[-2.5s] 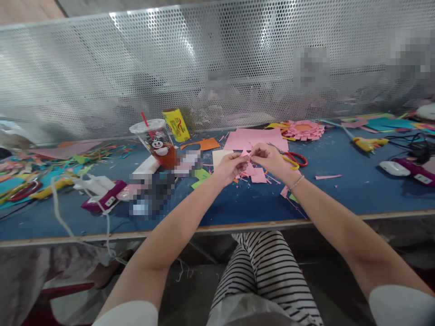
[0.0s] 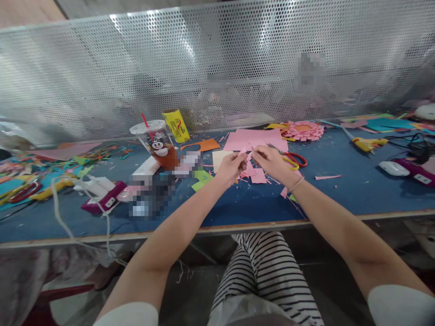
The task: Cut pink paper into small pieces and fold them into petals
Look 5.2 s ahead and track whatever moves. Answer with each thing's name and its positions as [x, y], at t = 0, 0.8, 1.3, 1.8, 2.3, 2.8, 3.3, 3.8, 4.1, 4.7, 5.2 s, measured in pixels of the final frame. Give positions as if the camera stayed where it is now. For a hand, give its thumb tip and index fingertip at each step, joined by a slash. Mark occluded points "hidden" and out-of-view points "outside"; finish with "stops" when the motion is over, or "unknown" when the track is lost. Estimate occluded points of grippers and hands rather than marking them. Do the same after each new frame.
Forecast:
right hand: [253, 154]/[255, 161] [255, 159]/[256, 163] [253, 159]/[256, 164] [256, 156]/[256, 154] [255, 156]/[253, 155] [255, 156]/[253, 155] [255, 156]/[252, 155] [256, 159]/[253, 160] [256, 159]/[252, 159] [257, 161]/[253, 161] [258, 164]/[257, 163]

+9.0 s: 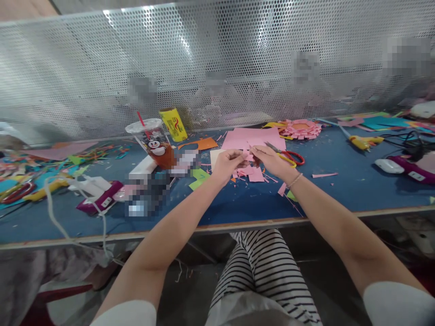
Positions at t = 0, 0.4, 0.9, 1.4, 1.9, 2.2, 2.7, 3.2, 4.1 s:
small folded pink paper petal: [247, 155] [246, 154] [235, 153] [227, 147] [224, 143] stops
yellow and red handled scissors: [285, 156] [285, 156] [278, 155] [273, 143] [246, 159] [247, 159] [248, 160] [248, 160] [259, 148]
pink paper sheet: [272, 141] [272, 141] [266, 149] [281, 165] [273, 153] [272, 153] [273, 154] [273, 155] [265, 140]
left hand: [249, 155]/[246, 156] [251, 158]/[247, 158] [240, 151]/[239, 153] [235, 147]/[232, 149] [230, 144]/[228, 147] [231, 144]/[227, 149] [233, 144]/[227, 150] [231, 145]/[226, 150] [232, 147]/[229, 148]
right hand: [253, 150]/[255, 160] [250, 155]/[254, 162] [276, 157]/[285, 156] [267, 143]/[274, 141] [248, 167]/[250, 163] [248, 163]/[250, 163] [249, 166]/[250, 163] [247, 165]/[247, 161] [258, 153]/[264, 147]

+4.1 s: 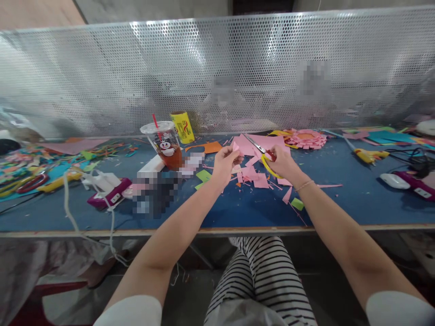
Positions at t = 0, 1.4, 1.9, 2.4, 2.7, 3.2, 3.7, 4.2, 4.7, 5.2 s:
small folded pink paper petal: [236, 148] [250, 164] [251, 163] [249, 166] [249, 166] [251, 164] [252, 165] [250, 166] [250, 163] [250, 162]
yellow and red handled scissors: [266, 155] [292, 165] stops
left hand: [240, 152]/[238, 154] [253, 165]/[252, 163] [254, 169]/[248, 161] [252, 172]/[250, 167] [252, 174]/[250, 168] [253, 173]/[251, 168] [252, 172]/[252, 167] [251, 170]/[250, 165] [254, 166]/[248, 161] [253, 164]/[248, 162]
right hand: [264, 160]/[270, 154] [253, 168]/[249, 164] [253, 165]/[249, 162] [254, 167]/[250, 168] [255, 170]/[252, 172] [255, 171]/[251, 171] [255, 171]/[252, 173] [260, 170]/[251, 172] [254, 165]/[252, 165] [251, 163]/[251, 163]

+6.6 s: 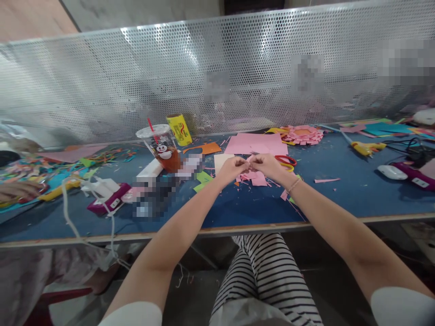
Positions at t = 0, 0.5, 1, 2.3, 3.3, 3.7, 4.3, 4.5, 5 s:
small pink paper piece: [248, 175] [248, 175] [249, 172] [243, 170] [256, 152] [249, 155] [246, 163] stops
left hand: [250, 165]/[249, 167] [250, 165]/[247, 171] [244, 180]/[247, 181] [234, 172]/[233, 168] [238, 169]/[240, 159] [243, 160]/[241, 155] [249, 163]/[248, 161] [248, 161]/[248, 161] [251, 165]/[249, 159]
right hand: [249, 165]/[249, 169] [249, 166]/[250, 169] [260, 163]/[256, 161] [254, 173]/[253, 175] [264, 152]/[258, 148] [258, 154]/[254, 153] [250, 166]/[246, 162] [250, 162]/[250, 157] [251, 159]/[250, 159]

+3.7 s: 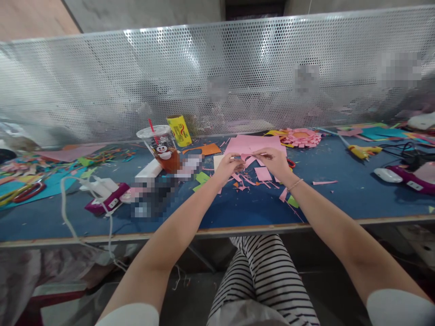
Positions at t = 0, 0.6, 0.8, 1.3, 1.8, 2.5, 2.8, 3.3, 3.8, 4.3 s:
left hand: [242, 161]/[241, 156] [248, 165]/[247, 162] [248, 162]/[248, 162] [251, 166]/[248, 160] [246, 163]/[241, 158] [247, 160]/[240, 163] [247, 161]/[242, 162] [246, 160]/[240, 161] [246, 160]/[240, 161] [247, 160]/[243, 160]
right hand: [257, 155]/[253, 154] [250, 167]/[246, 163] [249, 164]/[249, 158] [250, 161]/[249, 160] [249, 164]/[248, 158] [249, 162]/[247, 160] [249, 162]/[247, 160] [248, 162]/[247, 161] stops

